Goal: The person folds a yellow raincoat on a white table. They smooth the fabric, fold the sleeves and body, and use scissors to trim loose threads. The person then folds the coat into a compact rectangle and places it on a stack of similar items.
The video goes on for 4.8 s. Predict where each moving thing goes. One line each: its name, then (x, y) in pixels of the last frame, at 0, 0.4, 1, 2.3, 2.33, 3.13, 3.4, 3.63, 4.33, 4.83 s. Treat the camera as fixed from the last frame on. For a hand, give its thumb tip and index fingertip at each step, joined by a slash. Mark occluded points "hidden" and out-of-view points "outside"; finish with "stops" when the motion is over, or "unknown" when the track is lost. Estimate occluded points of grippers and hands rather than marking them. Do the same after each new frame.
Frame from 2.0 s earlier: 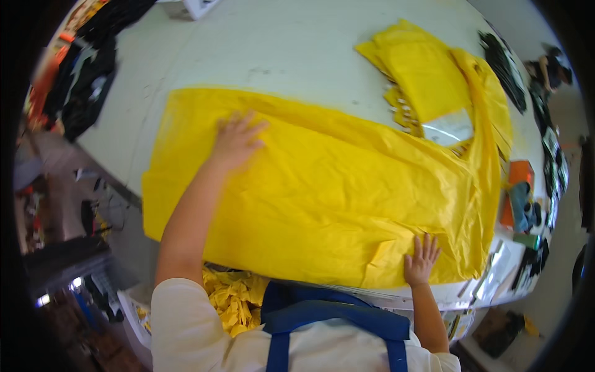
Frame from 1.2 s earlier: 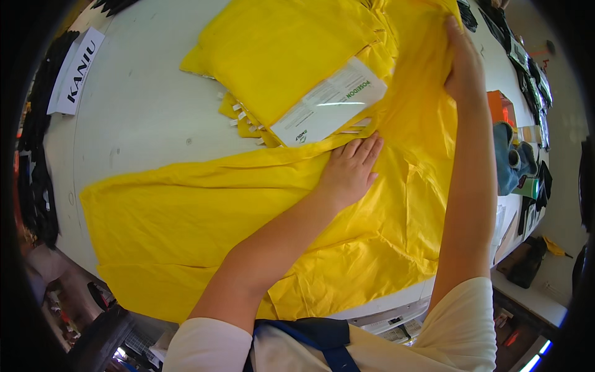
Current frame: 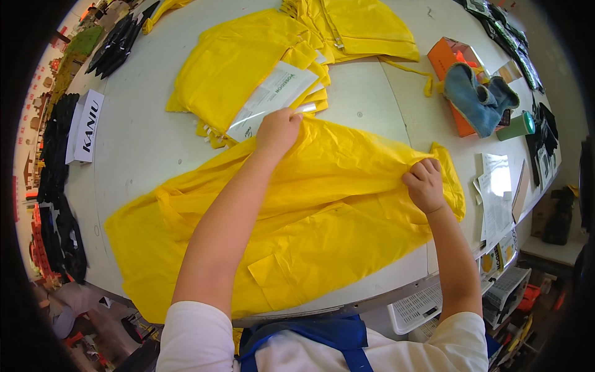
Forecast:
yellow raincoat: (293, 214) (274, 220) (210, 257) (251, 230) (251, 231) (242, 240) (282, 240) (293, 232) (266, 235) (241, 241)
small thread scissors: hidden (449, 248) (449, 248) (449, 248) (449, 248) (449, 248) (449, 248) (455, 252) (454, 146) (454, 146)
left hand: (301, 118)/(291, 120) (167, 195)/(143, 185) (198, 270)/(197, 251) (174, 216)/(173, 213) (175, 215)/(174, 211) (159, 224)/(152, 219) (169, 221)/(159, 218) (160, 219)/(155, 217) (142, 212)/(146, 210) (153, 217)/(155, 210)
right hand: (407, 180)/(405, 180) (376, 184)/(376, 172) (236, 274)/(223, 249) (351, 210)/(364, 184) (352, 212)/(366, 186) (314, 142)/(315, 123) (327, 149)/(336, 120) (457, 249)/(470, 245) (371, 215)/(366, 198) (303, 167)/(297, 141)

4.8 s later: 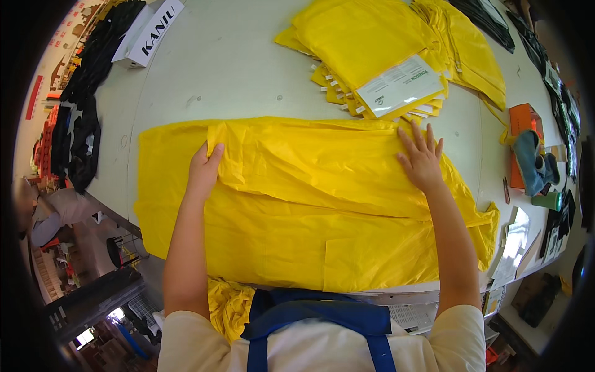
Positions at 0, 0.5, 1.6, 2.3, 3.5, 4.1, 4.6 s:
yellow raincoat: (311, 203) (301, 198) (318, 250) (354, 240) (324, 234) (264, 228) (278, 230)
left hand: (222, 146)/(223, 138) (239, 135)/(240, 114) (244, 263)/(234, 239) (262, 250)/(250, 223) (268, 248)/(258, 221) (178, 239)/(175, 240) (165, 239)/(165, 235)
right hand: (401, 156)/(404, 131) (419, 142)/(413, 123) (425, 273)/(423, 270) (491, 212)/(492, 210) (459, 230)/(466, 204) (370, 256)/(375, 231) (305, 278)/(324, 246)

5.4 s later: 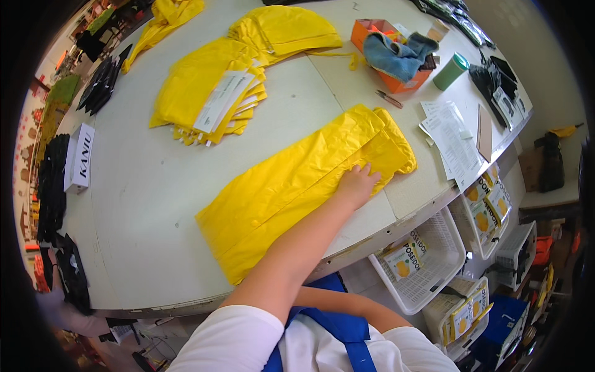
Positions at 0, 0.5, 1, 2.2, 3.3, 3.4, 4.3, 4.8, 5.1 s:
yellow raincoat: (302, 186) (303, 192) (295, 206) (295, 206) (371, 177) (359, 181) (365, 179) (364, 183) (362, 183)
left hand: (373, 187)/(377, 175) (252, 278)/(225, 258) (227, 272)/(228, 251) (230, 219)/(217, 200) (370, 192)/(370, 162) (329, 228)/(330, 195) (321, 230)/(326, 198) (323, 224)/(325, 198) (312, 220)/(321, 199)
right hand: (250, 299)/(239, 286) (389, 127)/(394, 129) (403, 153)/(404, 156) (362, 170)/(369, 151) (307, 188)/(310, 170) (304, 186)/(308, 168) (310, 205)/(316, 185) (316, 221)/(314, 199) (355, 242)/(356, 227)

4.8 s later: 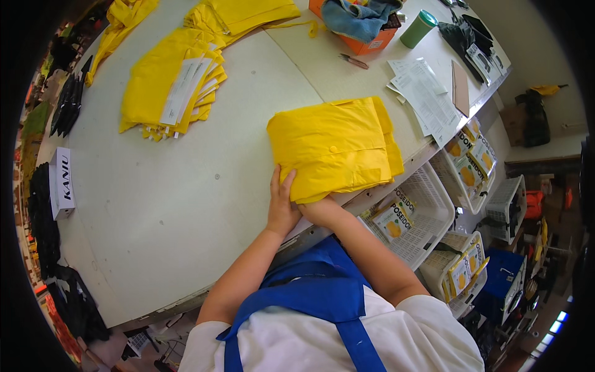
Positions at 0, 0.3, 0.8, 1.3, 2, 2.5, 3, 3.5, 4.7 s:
yellow raincoat: (333, 149) (331, 149) (285, 172) (258, 179) (258, 179) (255, 178) (254, 179) (252, 180) (269, 188)
small thread scissors: (354, 61) (354, 61) (354, 61) (359, 56) (283, 180) (284, 201) (280, 202) (267, 206) (332, 123)
left hand: (300, 197)/(296, 170) (287, 194)/(293, 172) (228, 209)/(243, 188) (257, 231)/(254, 227) (264, 223)/(261, 229) (272, 221)/(270, 221) (261, 223)/(258, 223) (258, 217)/(256, 217) (268, 218)/(264, 209)
right hand: (292, 195)/(286, 173) (333, 210)/(333, 195) (334, 183)/(344, 173) (365, 65)/(365, 54) (294, 182)/(282, 171) (294, 203)/(288, 192) (288, 203)/(284, 195) (277, 205)/(271, 196) (289, 162)/(291, 150)

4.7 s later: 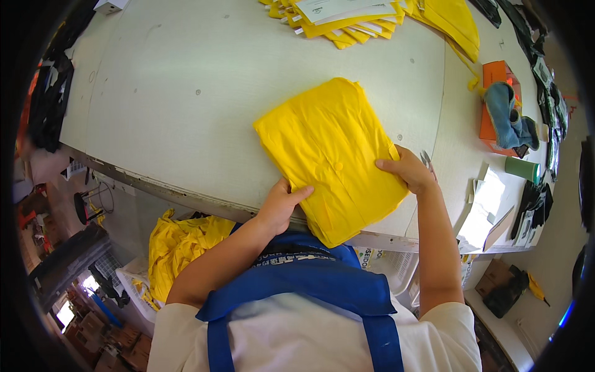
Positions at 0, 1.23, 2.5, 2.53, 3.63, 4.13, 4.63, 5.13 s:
yellow raincoat: (333, 160) (336, 146) (312, 136) (300, 146) (317, 165) (324, 181) (290, 160) (291, 189)
yellow pouch with label: outside outside (215, 125) (213, 117) (218, 102) (215, 104) (203, 105) (187, 124)
left hand: (312, 187)/(310, 172) (238, 151)/(235, 146) (239, 182)/(230, 168) (240, 178)/(234, 165) (219, 155)/(234, 137) (216, 152)/(225, 145) (218, 161)/(223, 143) (253, 198)/(256, 183)
right hand: (376, 163)/(378, 150) (347, 192)/(372, 158) (325, 184)/(338, 145) (324, 188)/(333, 148) (334, 201)/(330, 160) (343, 211)/(331, 171) (318, 194)/(322, 148) (279, 181)/(294, 134)

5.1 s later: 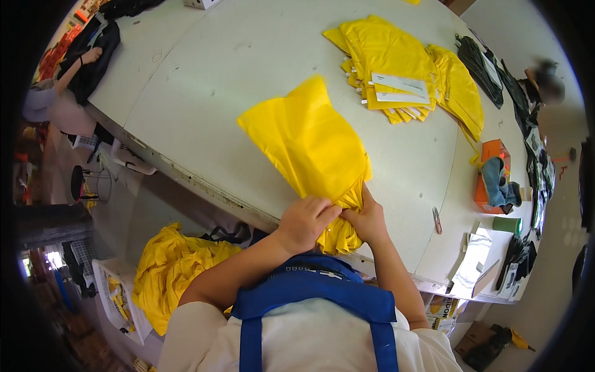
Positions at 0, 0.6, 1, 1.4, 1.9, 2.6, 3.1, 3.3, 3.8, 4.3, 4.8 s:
yellow raincoat: (344, 221) (352, 210) (356, 204) (346, 213) (347, 223) (334, 227) (297, 211) (301, 203) (329, 205) (341, 218) (345, 220)
yellow pouch with label: (311, 144) (341, 148) (374, 139) (354, 155) (343, 163) (336, 163) (342, 164) (359, 193) (366, 233) (368, 239) (371, 240)
left hand: (330, 217)/(337, 206) (359, 211)/(369, 204) (328, 189)/(328, 160) (315, 209)/(329, 198) (342, 222)/(337, 194) (321, 225)/(322, 201) (295, 198)/(303, 179) (312, 168)/(330, 157) (330, 205)/(323, 196) (339, 205)/(338, 198) (341, 203)/(342, 201)
right hand: (342, 211)/(357, 179) (351, 199)/(357, 185) (370, 184)/(370, 173) (364, 174)/(366, 161) (347, 181)/(353, 155) (320, 169)/(328, 147) (309, 215)/(316, 197) (330, 184)/(339, 165) (353, 184)/(360, 169) (368, 199)/(370, 180) (373, 203)/(375, 183)

